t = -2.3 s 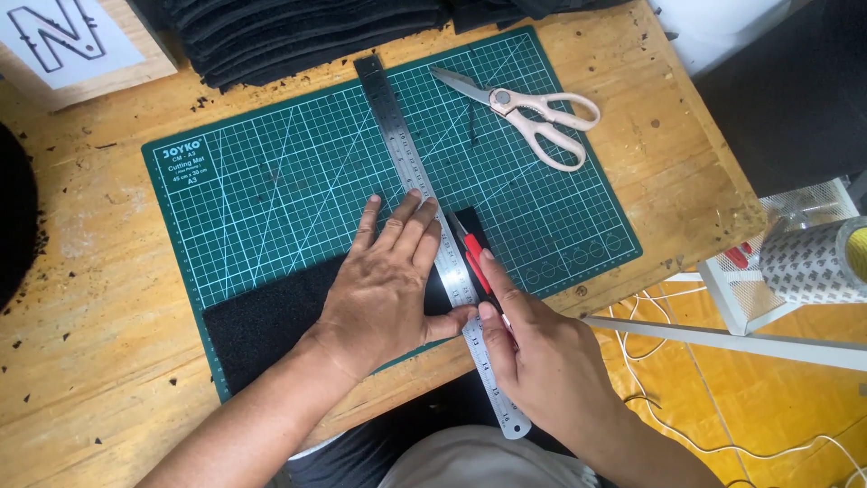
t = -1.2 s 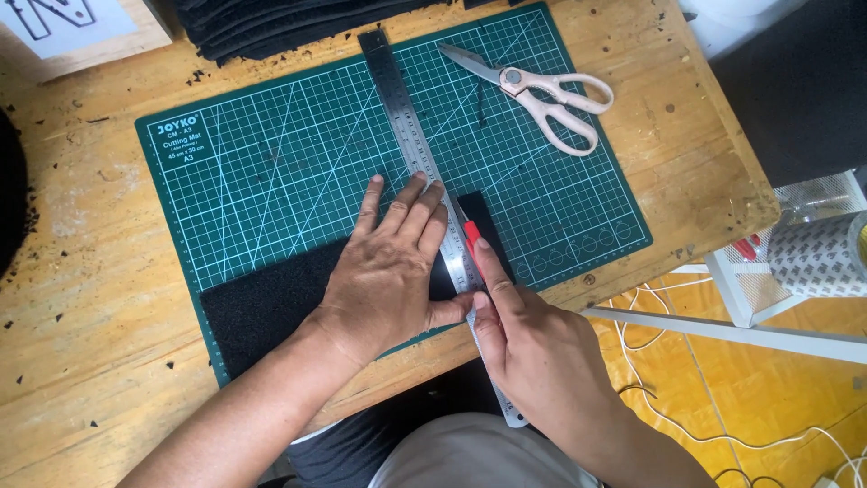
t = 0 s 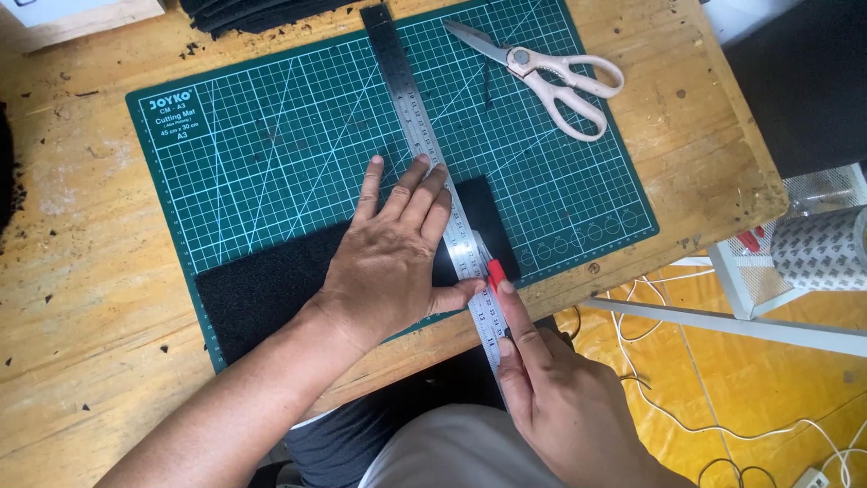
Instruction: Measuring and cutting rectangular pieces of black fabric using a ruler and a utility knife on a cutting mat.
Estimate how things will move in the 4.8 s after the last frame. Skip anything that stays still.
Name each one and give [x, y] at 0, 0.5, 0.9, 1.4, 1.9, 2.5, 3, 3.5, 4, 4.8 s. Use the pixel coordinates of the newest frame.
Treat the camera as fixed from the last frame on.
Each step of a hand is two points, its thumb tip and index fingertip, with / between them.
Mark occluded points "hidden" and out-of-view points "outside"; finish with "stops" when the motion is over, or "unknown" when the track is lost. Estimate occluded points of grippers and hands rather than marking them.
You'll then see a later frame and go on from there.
red utility knife: [497, 277] [510, 312] [517, 330] [549, 325] [487, 223] [479, 224] [485, 239] [502, 286] [516, 323] [523, 278]
right hand: [505, 358]/[503, 289] [515, 392]/[518, 328] [524, 414]/[525, 346] [558, 403]/[564, 333] [490, 290]/[497, 224] [484, 291]/[485, 224] [489, 316]/[488, 247] [508, 370]/[509, 301] [519, 405]/[526, 340] [530, 352]/[533, 284]

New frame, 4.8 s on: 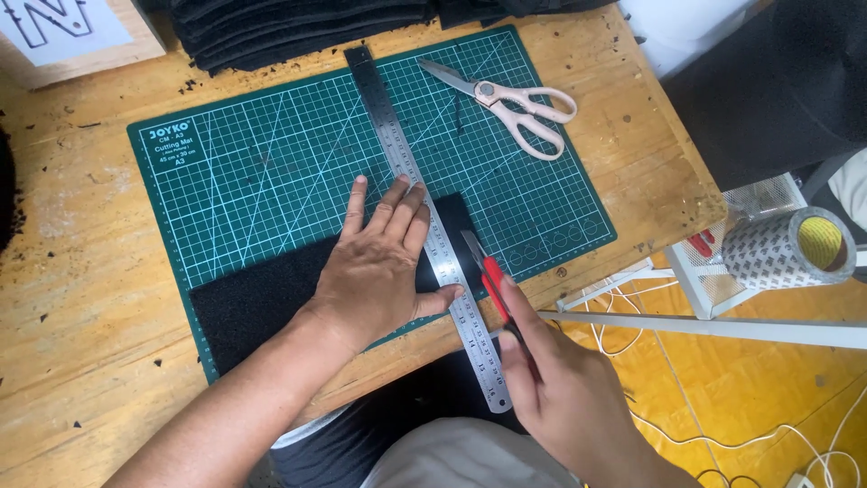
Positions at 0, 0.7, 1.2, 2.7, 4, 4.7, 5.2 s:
red utility knife: [494, 281] [453, 235] [464, 264] [455, 255] [447, 232] [444, 232] [466, 289]
right hand: [505, 348]/[504, 285] [465, 297]/[462, 238] [477, 336]/[471, 275] [475, 325]/[466, 266] [465, 291]/[462, 236] [463, 299]/[456, 240] [491, 369]/[481, 305]

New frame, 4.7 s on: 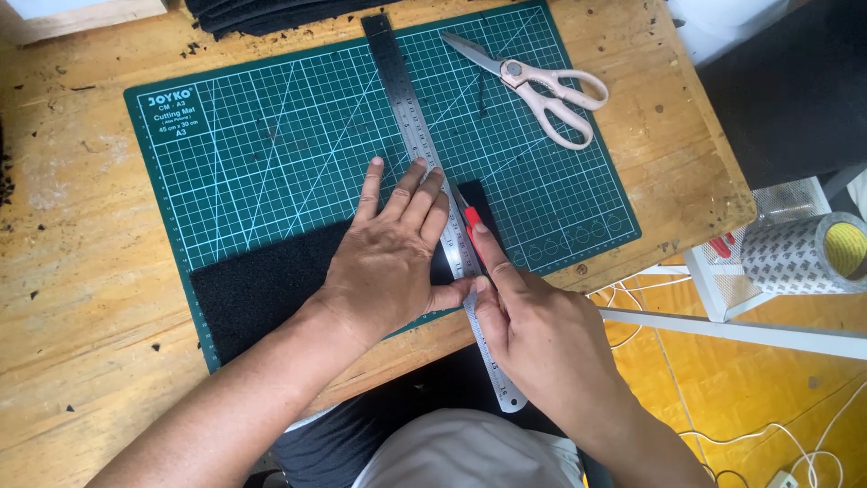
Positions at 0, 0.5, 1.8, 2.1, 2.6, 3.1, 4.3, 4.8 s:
red utility knife: [473, 224] [494, 285] [561, 162] [575, 164] stops
steel ruler: [446, 214] [448, 216] [427, 220] [427, 220] [480, 165] [546, 177] stops
black fabric rectangle: [318, 275] [319, 275] [324, 280] [325, 285] [334, 277] [314, 179] [314, 88] [322, 79]
left hand: [484, 288]/[444, 191] [482, 288]/[445, 189] [415, 284]/[363, 204] [409, 285]/[375, 209] [371, 217]/[360, 218] [266, 162]/[244, 120] [172, 114]/[152, 66] [164, 108]/[165, 87]
right hand: [482, 293]/[478, 230] [506, 367]/[500, 301] [577, 193]/[589, 177] [465, 323]/[457, 256] [534, 264]/[529, 239] [431, 119]/[422, 117] [458, 61]/[453, 56] [457, 56]/[466, 56]

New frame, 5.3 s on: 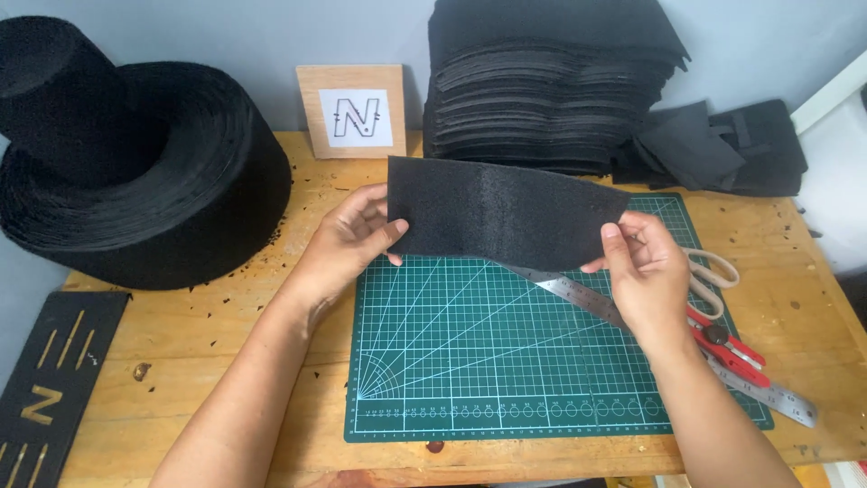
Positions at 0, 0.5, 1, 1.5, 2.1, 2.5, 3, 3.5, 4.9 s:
black fabric rectangle: [504, 214] [498, 213] [483, 221] [488, 213] [458, 373] [481, 359] [471, 358] [450, 365] [460, 367]
left hand: [409, 226]/[408, 186] [403, 228]/[403, 187] [378, 197]/[377, 181] [447, 273]/[463, 220] [437, 362]/[471, 369] [416, 335]/[403, 324] [420, 342]/[416, 289] [330, 416]/[370, 385] [325, 415]/[366, 390]
right hand: [614, 232]/[609, 223] [615, 234]/[608, 224] [592, 254]/[595, 237] [526, 307]/[524, 287] [543, 317]/[531, 256] [519, 327]/[514, 308] [467, 399]/[435, 365] [462, 405]/[423, 378] [540, 418]/[512, 382]

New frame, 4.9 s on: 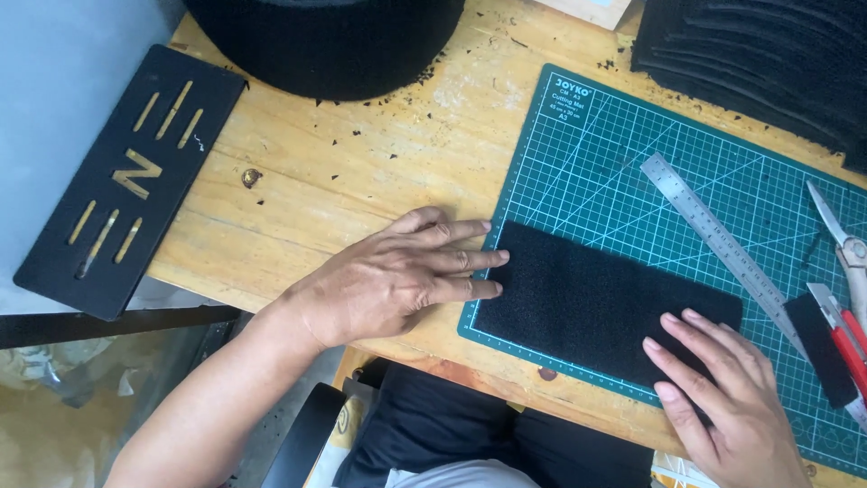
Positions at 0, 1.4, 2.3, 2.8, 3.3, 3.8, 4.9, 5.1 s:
left hand: [438, 301]/[500, 294] [438, 309]/[490, 308] [440, 309]/[489, 309] [439, 312]/[489, 308] [444, 309]/[490, 299] stops
right hand: [661, 389]/[646, 343] [660, 392]/[645, 346] [664, 395]/[646, 348] [672, 388]/[649, 345] [703, 390]/[671, 351] [712, 392]/[690, 356] stops

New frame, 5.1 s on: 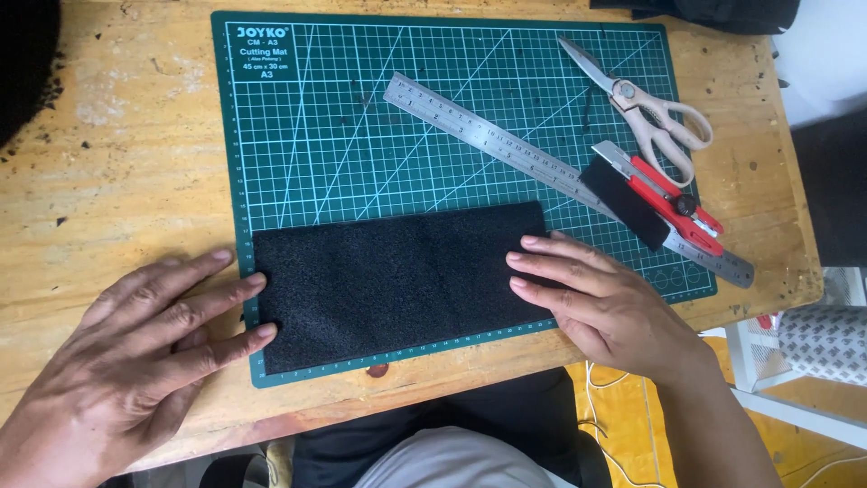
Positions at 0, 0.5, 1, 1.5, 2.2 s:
left hand: [215, 369]/[274, 334] [229, 370]/[275, 333] [236, 370]/[268, 343] [232, 369]/[269, 342] [247, 375]/[274, 347]

